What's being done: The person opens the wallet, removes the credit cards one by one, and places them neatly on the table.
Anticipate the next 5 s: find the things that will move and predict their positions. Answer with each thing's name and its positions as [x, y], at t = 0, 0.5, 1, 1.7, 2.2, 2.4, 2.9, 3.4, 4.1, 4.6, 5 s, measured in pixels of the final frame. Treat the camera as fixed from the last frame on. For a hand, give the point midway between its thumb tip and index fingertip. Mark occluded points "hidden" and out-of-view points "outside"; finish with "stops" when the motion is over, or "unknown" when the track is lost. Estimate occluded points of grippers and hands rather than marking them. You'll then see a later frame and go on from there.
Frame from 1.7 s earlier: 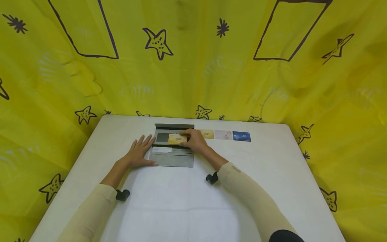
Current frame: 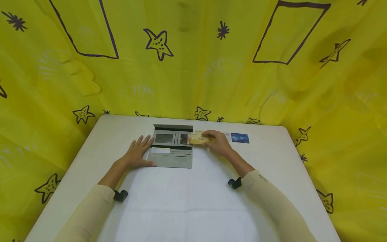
yellow credit card: [200, 139] [205, 139] [212, 139] [227, 137] [235, 137] [240, 136] [245, 137] [251, 137] [256, 139] stops
right hand: [205, 140] [210, 139] [218, 138] [234, 137] [243, 137] [247, 137] [252, 138] [258, 139] [263, 140] stops

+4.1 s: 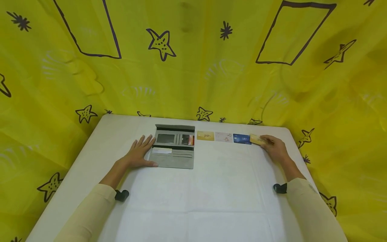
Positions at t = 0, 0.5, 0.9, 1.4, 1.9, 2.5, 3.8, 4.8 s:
right hand: [265, 141] [267, 140] [266, 141] [265, 141] [265, 141] [259, 137] [228, 145] [210, 151]

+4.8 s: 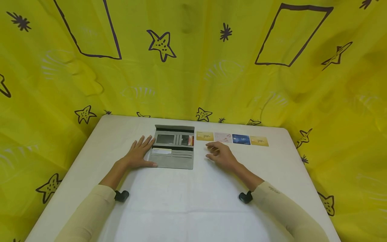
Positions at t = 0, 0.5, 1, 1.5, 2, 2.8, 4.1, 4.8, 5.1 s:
right hand: [209, 151] [203, 151] [195, 150] [189, 149] [185, 149] [175, 150] [169, 150] [168, 149] [168, 145]

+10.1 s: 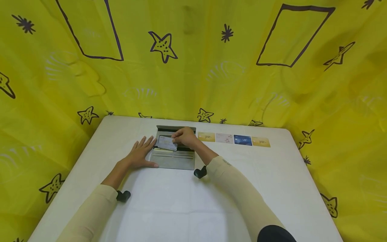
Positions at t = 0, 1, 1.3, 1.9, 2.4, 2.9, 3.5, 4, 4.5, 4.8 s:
pale lavender credit card: [167, 143] [174, 144] [177, 145] [183, 147] [189, 147] [195, 147] [200, 145] [206, 146] stops
right hand: [175, 140] [180, 141] [183, 141] [189, 143] [195, 142] [201, 142] [208, 141] [213, 141] [214, 144] [213, 145]

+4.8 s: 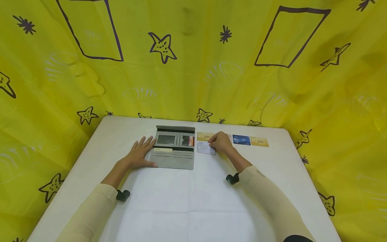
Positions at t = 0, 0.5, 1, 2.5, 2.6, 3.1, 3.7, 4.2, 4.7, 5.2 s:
right hand: [213, 145] [212, 145] [211, 147] [210, 146] [209, 146] [197, 146] [185, 145] [178, 148] [175, 148] [173, 148]

